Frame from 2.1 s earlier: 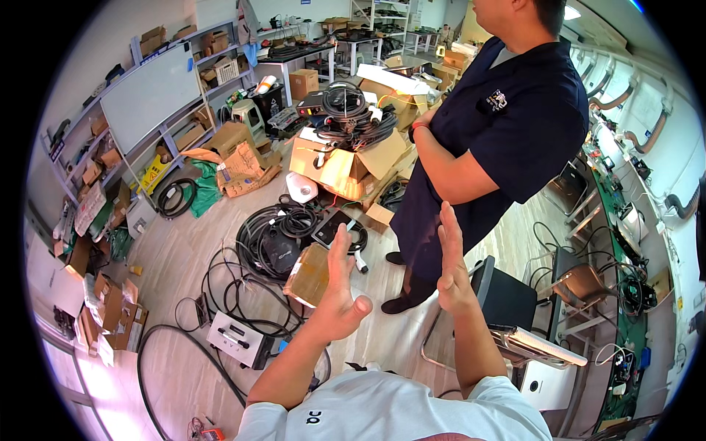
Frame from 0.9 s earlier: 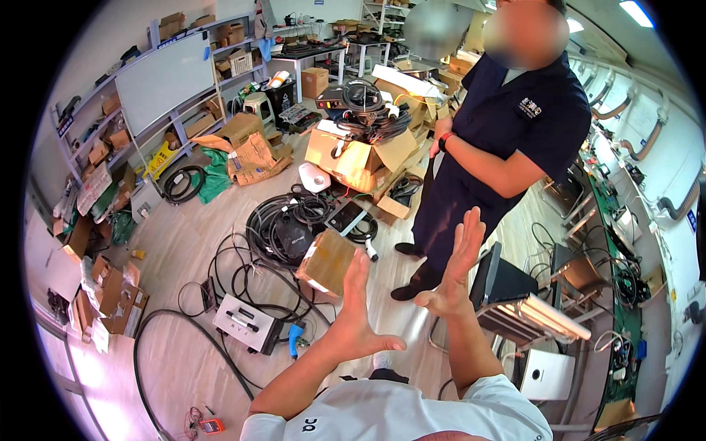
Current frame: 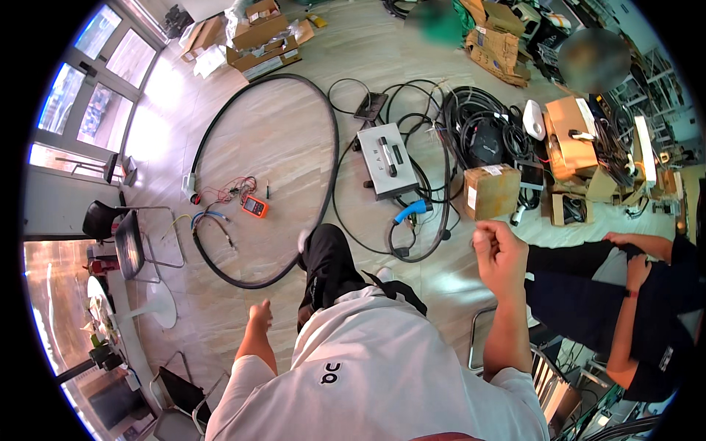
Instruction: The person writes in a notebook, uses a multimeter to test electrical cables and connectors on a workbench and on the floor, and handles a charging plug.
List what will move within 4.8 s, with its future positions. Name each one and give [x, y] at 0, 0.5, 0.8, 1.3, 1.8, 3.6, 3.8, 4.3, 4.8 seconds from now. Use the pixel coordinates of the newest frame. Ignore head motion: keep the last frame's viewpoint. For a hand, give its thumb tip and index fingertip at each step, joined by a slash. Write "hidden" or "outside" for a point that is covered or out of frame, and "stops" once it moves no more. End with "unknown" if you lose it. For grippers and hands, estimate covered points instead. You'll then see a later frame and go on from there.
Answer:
left hand: [270, 301]/[272, 308] [224, 194]/[227, 199] [225, 98]/[228, 103] [237, 81]/[235, 89] outside [548, 40]/[547, 40] [581, 46]/[579, 47] [573, 53]/[572, 54] [586, 37]/[585, 38]
right hand: [475, 233]/[481, 226] [186, 24]/[178, 12] outside outside [412, 30]/[411, 34] [607, 73]/[606, 74] [616, 81]/[615, 82] [624, 74]/[623, 74] [608, 38]/[608, 38]

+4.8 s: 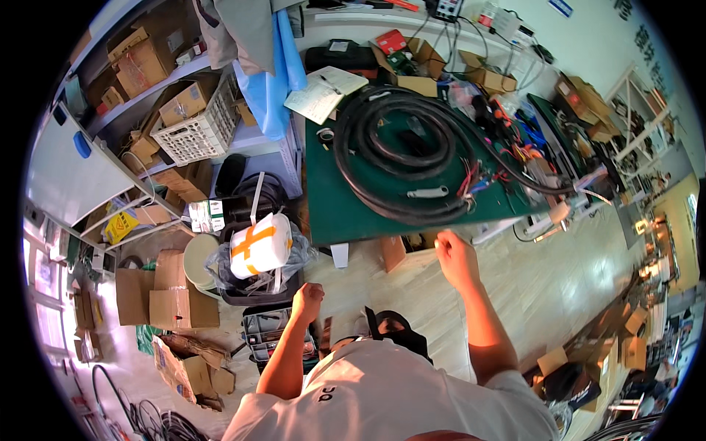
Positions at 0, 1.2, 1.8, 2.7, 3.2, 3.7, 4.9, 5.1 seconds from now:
clear pen: [330, 85] [353, 46] [346, 56] stops
left hand: [317, 292]/[318, 292] [351, 105]/[344, 85] [343, 101]/[341, 88] stops
right hand: [436, 243]/[441, 240] [351, 55]/[348, 59] [331, 76]/[334, 79] stops

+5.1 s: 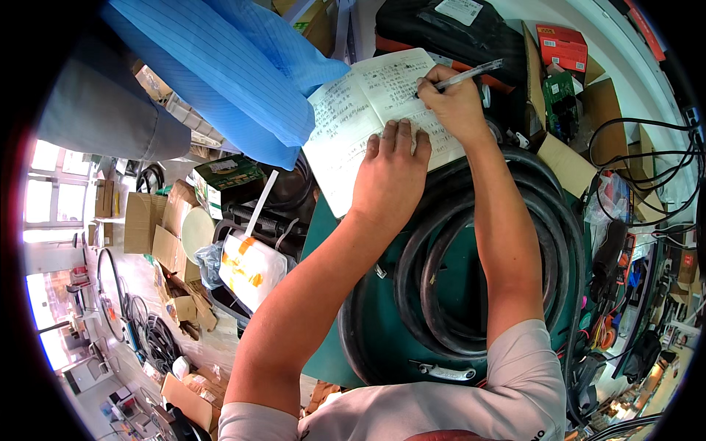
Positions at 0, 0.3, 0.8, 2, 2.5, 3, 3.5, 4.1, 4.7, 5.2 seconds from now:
clear pen: [460, 77] [461, 77] [490, 83] hidden hidden hidden hidden hidden hidden hidden
long thick black cable with exposed colored wires: [455, 273] [455, 273] [455, 273] [455, 273] [455, 273] [455, 273] [455, 273] [482, 268] [468, 270] [479, 271]
left hand: [411, 165]/[418, 133] [414, 159]/[416, 134] [414, 159]/[416, 133] [291, 348]/[365, 337] outside/[348, 439] outside outside/[557, 438] [584, 423]/[584, 418] [567, 433]/[570, 425] outside
right hand: [420, 82]/[423, 91] [419, 81]/[422, 90] [446, 67]/[442, 73] [316, 383]/[331, 355] outside outside outside/[557, 440] [601, 418]/[594, 415] [601, 411]/[594, 407] [587, 424]/[582, 417]

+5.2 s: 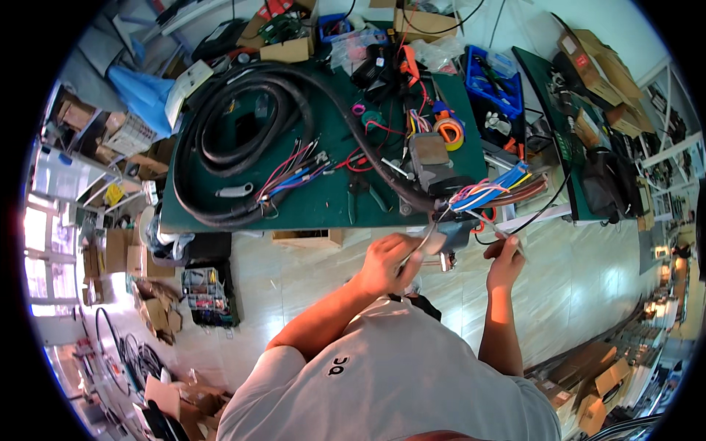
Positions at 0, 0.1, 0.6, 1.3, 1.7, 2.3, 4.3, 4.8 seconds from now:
orange multimeter with test leads: [409, 63] [409, 63] [409, 63] [410, 61] [409, 65] outside hidden hidden
short black cable piece with thin colored wires: [415, 112] [415, 112] [415, 112] [415, 112] [415, 112] [415, 112] [415, 112] [379, 113]
left hand: [417, 252]/[419, 241] [379, 251]/[394, 237] [276, 178]/[303, 184] [191, 195]/[211, 198] [197, 191]/[217, 194] [207, 145]/[233, 156] [391, 102]/[400, 73] [371, 149]/[387, 131]
right hand: [507, 236]/[497, 237] [488, 247]/[487, 245] [379, 248]/[382, 241] [411, 77]/[428, 76] [410, 73]/[422, 78] outside unknown

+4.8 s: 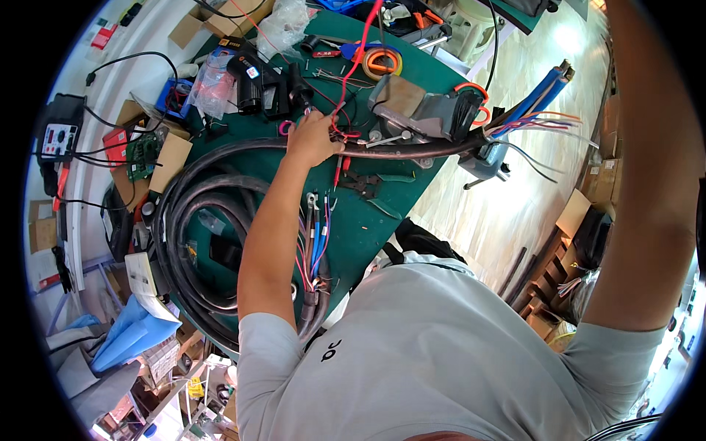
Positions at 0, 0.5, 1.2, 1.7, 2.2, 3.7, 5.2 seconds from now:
short black cable piece with thin colored wires: [309, 110] [318, 108] [321, 101] stops
left hand: [341, 145]/[333, 116] [354, 152]/[341, 135] [337, 80]/[317, 85] [320, 140]/[322, 149] [322, 142]/[319, 152] [303, 93]/[323, 102] [235, 331]/[255, 296]

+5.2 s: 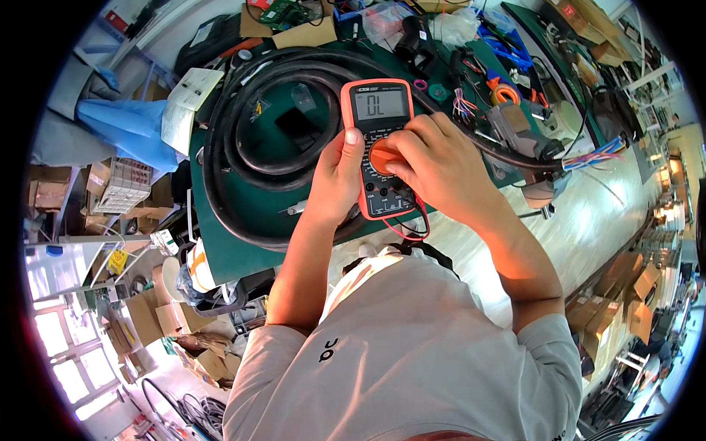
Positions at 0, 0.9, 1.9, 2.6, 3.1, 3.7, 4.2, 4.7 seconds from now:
orange multimeter with test leads: [381, 149] [389, 152] [317, 125] [386, 112] [406, 143] [419, 115] [392, 108] [386, 111]
left hand: [352, 126]/[381, 128] [360, 129]/[388, 129] [277, 118]/[330, 112] [346, 88]/[405, 97] [388, 119]/[419, 130] [395, 90]/[422, 107] [368, 93]/[373, 103] [358, 102]/[372, 103]
right hand: [395, 167]/[400, 149] [417, 164]/[421, 148] [492, 231]/[478, 215] [382, 180]/[388, 170] [453, 139]/[446, 146] [455, 131]/[451, 142] [414, 115]/[415, 119] [409, 106]/[412, 94]

